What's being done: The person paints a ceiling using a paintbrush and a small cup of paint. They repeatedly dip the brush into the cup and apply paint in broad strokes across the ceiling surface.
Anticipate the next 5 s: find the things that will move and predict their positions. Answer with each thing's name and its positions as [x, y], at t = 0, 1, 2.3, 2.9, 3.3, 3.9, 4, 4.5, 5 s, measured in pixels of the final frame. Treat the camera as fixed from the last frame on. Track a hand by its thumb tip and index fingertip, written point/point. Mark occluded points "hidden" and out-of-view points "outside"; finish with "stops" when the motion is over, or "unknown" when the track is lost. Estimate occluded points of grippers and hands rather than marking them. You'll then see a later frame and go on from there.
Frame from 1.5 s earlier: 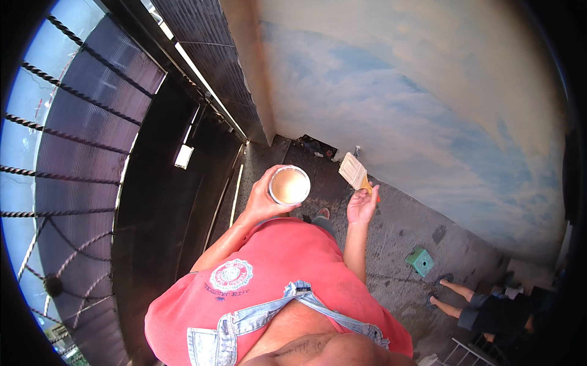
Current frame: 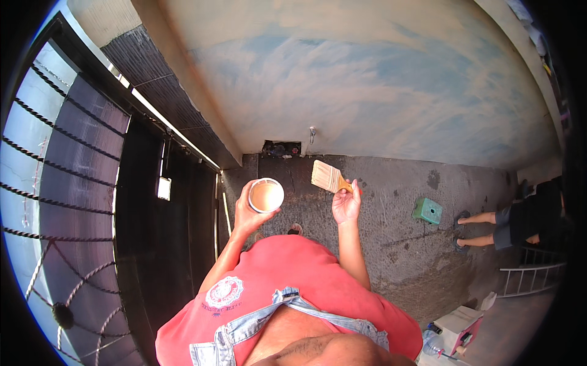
small paint cup: [266, 196] [257, 198] [260, 201] [262, 194] [260, 194] [261, 198] [261, 198] [252, 196] [240, 190]
paintbrush with orange-tipped handle: [338, 181] [321, 192] [324, 192] [305, 174] [281, 183] [261, 186] [260, 187] [263, 185] [277, 178]
left hand: [279, 210]/[259, 181] [267, 214]/[253, 183] [270, 217]/[257, 186] [272, 211]/[256, 177] [272, 210]/[256, 176] [271, 214]/[254, 180] [271, 215]/[254, 180] [264, 211]/[246, 179] [253, 204]/[234, 172]
right hand: [357, 181]/[349, 181] [344, 191]/[335, 191] [347, 192]/[340, 191] [331, 166]/[325, 164] [283, 174]/[284, 173] [252, 188]/[259, 185] [251, 188]/[258, 185] [261, 176]/[265, 176] [296, 165]/[291, 166]

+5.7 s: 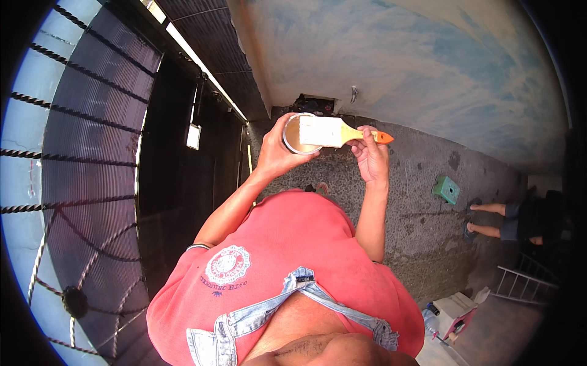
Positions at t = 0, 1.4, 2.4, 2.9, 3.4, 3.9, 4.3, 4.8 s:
small paint cup: [302, 135] [318, 76] [263, 57] [273, 64] [263, 65] [255, 77] [244, 81] [248, 83]
paintbrush with orange-tipped handle: [343, 134] [349, 65] [298, 44] [292, 47] [297, 45] [281, 6] [269, 5] [323, 11]
left hand: [318, 153]/[299, 115] [333, 86]/[307, 62] [277, 65]/[257, 47] [283, 75]/[267, 52] [275, 74]/[254, 56] [267, 86]/[247, 67] [256, 90]/[235, 71] [260, 93]/[242, 72]
right hand: [368, 130]/[361, 128] [371, 64]/[363, 65] [313, 41]/[312, 40] [295, 39]/[296, 40] [312, 39]/[310, 40] [288, 9]/[290, 7] [272, 8]/[275, 3] [329, 17]/[333, 14]

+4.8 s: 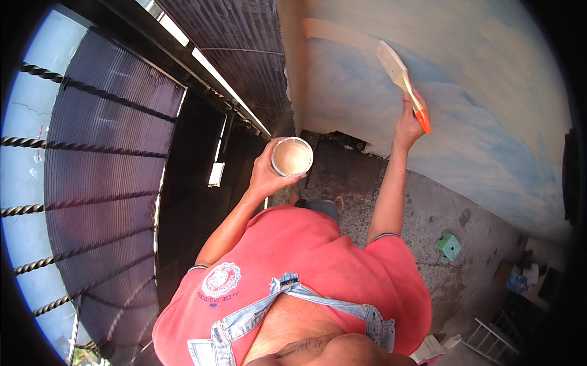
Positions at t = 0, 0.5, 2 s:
small paint cup: [292, 157] [291, 164] [310, 167]
paintbrush with orange-tipped handle: [404, 81] [396, 92] [464, 123]
left hand: [303, 175]/[286, 139] [302, 183]/[286, 146] [321, 186]/[306, 147]
right hand: [408, 94]/[414, 91] [401, 108]/[407, 103] [464, 137]/[467, 134]

